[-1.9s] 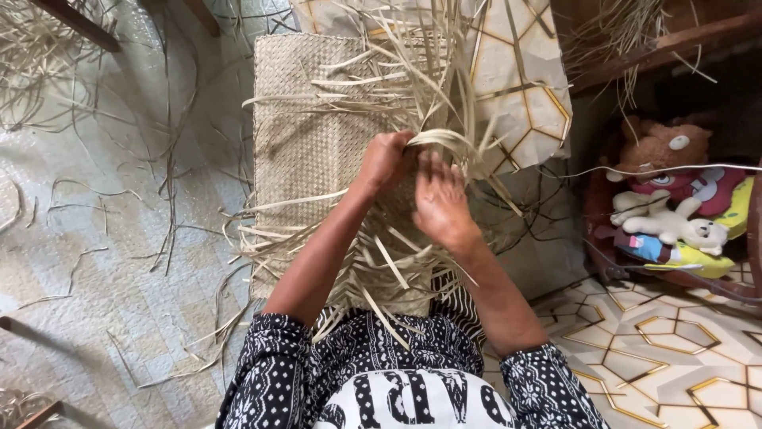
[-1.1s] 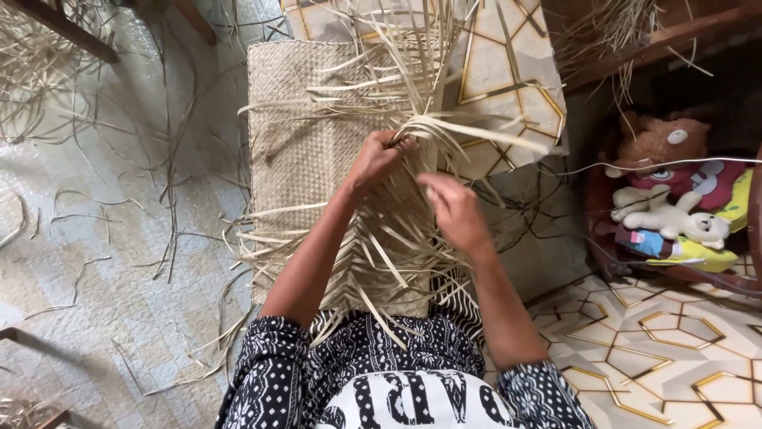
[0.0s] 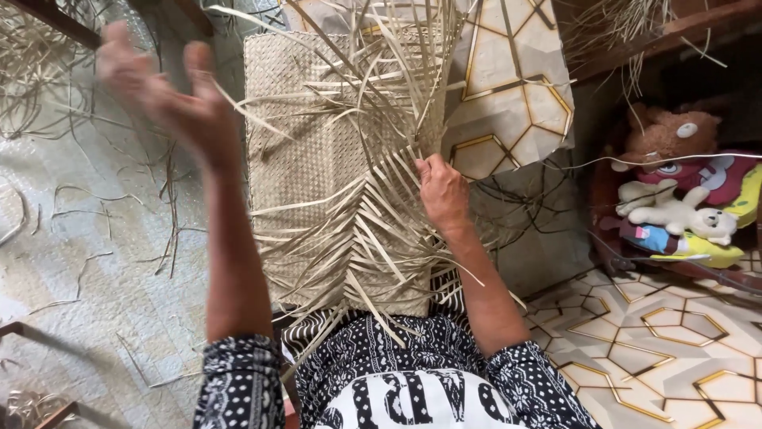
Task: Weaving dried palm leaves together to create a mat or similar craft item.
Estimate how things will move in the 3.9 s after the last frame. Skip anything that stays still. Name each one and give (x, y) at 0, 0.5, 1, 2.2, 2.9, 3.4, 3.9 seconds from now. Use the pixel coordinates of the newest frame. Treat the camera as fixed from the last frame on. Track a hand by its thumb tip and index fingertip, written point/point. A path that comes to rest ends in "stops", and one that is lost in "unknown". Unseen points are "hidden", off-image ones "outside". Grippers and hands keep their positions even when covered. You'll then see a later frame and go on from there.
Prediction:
left hand: (187, 39)/(116, 33) (411, 119)/(412, 117) (424, 126)/(417, 127) (410, 134)/(402, 137) (418, 136)/(413, 139) (393, 100)/(394, 106) (349, 182)/(345, 178)
right hand: (417, 164)/(428, 172) (428, 168)/(432, 156) (428, 156)/(430, 154) (429, 156)/(433, 161) (448, 174)/(447, 176) (426, 171)/(426, 176) (425, 169)/(426, 173)

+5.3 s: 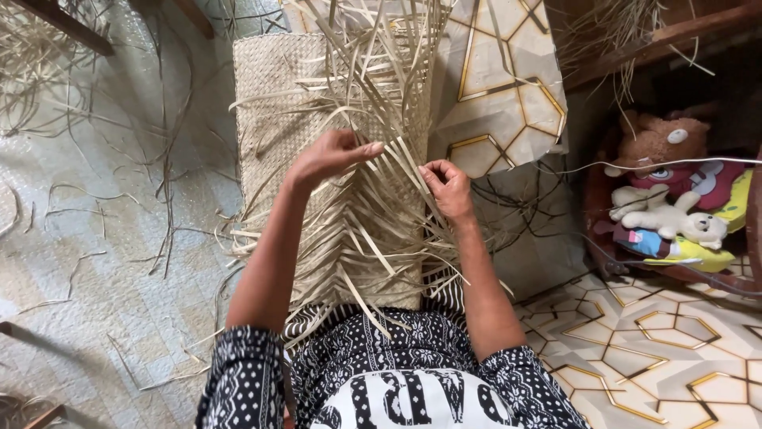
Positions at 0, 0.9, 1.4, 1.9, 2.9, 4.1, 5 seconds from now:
left hand: (376, 154)/(365, 156) (420, 131)/(405, 143) (418, 139)/(414, 135) (411, 138)/(409, 137) (413, 142)/(417, 138) (417, 136)/(407, 140) (406, 142)/(401, 149)
right hand: (419, 166)/(422, 168) (411, 136)/(412, 132) (409, 111)/(413, 101) (410, 116)/(413, 116) (407, 128)/(418, 122) (534, 280)/(550, 292) (409, 136)/(413, 138)

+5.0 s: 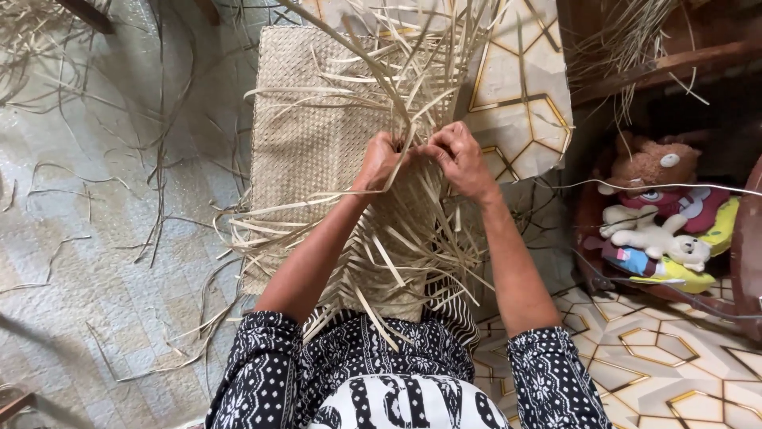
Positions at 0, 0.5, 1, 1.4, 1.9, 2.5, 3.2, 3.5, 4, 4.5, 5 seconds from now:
partly woven palm leaf mat: (348, 170) (353, 174) (347, 174) (345, 174) (345, 171) (350, 239) (351, 237) (357, 244) (354, 244) (352, 242) (354, 237)
left hand: (419, 153)/(414, 160) (419, 144)/(411, 160) (347, 159)/(351, 157) (360, 315)/(406, 290) (379, 299)/(401, 280) (379, 375)/(418, 349) (439, 167)/(442, 149) (448, 142)/(459, 130) (442, 181)/(452, 147) (424, 73)/(428, 92) (386, 270)/(390, 254)
right hand: (426, 149)/(429, 150) (393, 183)/(382, 188) (435, 151)/(442, 149) (423, 152)/(454, 146) (424, 151)/(461, 132) (431, 218)/(432, 202) (430, 242)/(434, 232) (432, 244)/(456, 193) (435, 241)/(445, 191) (434, 227)/(444, 173) (432, 220)/(433, 204)

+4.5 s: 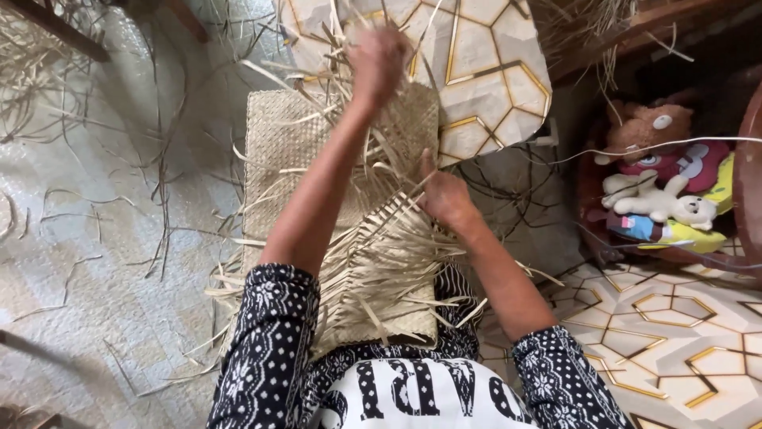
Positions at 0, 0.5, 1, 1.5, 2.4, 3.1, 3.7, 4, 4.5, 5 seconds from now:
partly woven palm leaf mat: (341, 219) (340, 211) (333, 204) (336, 208) (329, 211) (327, 213) (320, 210) (327, 211) (329, 208) (341, 205)
left hand: (390, 43)/(395, 60) (370, 234)/(374, 221) (396, 289)/(403, 282) (366, 204)/(366, 207) (350, 194)/(358, 194) (345, 201)/(352, 199) (352, 198)/(355, 197) (356, 199)/(358, 197) (369, 201)/(370, 203) (376, 193)/(378, 201)
right hand: (423, 201)/(426, 145) (417, 191)/(417, 175) (383, 206)/(369, 206) (374, 184)/(364, 167) (359, 175)/(366, 181) (341, 177)/(342, 174) (381, 187)/(383, 198) (362, 201)/(369, 197) (363, 163)/(360, 159) (387, 204)/(391, 196)

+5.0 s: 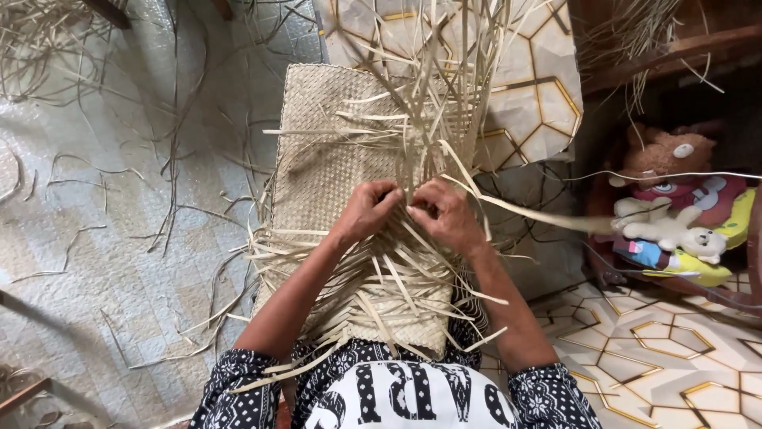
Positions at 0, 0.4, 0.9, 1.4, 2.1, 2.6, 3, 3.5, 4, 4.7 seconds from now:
left hand: (400, 200)/(401, 208) (411, 193)/(405, 195) (412, 197)/(407, 197) (405, 200)/(411, 203) (418, 197)/(421, 195) (414, 197)/(415, 198) (417, 193)/(417, 196) (421, 197)/(426, 195) (420, 197)/(427, 191) (430, 192)/(427, 194)
right hand: (410, 212)/(415, 204) (425, 203)/(431, 219) (419, 179)/(416, 185) (408, 191)/(418, 182) (428, 191)/(430, 196) (413, 177)/(421, 176) (416, 205)/(422, 197) (430, 199)/(435, 198) (429, 182)/(439, 180) (441, 193)/(450, 207)

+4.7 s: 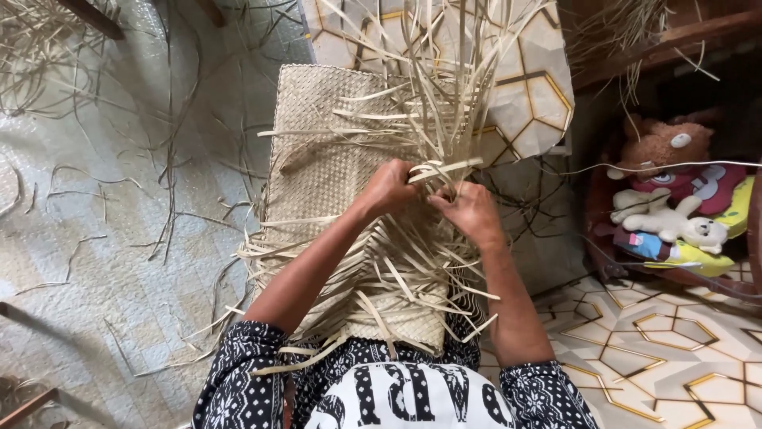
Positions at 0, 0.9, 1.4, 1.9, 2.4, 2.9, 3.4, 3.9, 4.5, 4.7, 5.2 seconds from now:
left hand: (423, 193)/(420, 194) (419, 185)/(415, 194) (420, 192)/(426, 192) (429, 183)/(428, 189) (426, 185)/(427, 188) (423, 179)/(425, 180) (430, 184)/(433, 186) (434, 178)/(428, 182) (433, 179)/(430, 180) (432, 179)/(431, 180) (422, 174)/(430, 181)
right hand: (433, 193)/(442, 207) (417, 178)/(428, 169) (430, 192)/(444, 194) (415, 177)/(428, 156) (427, 187)/(435, 185) (457, 196)/(460, 197) (441, 179)/(453, 195) (434, 165)/(443, 160) (431, 157)/(438, 151) (433, 179)/(447, 164) (613, 217)/(683, 188)

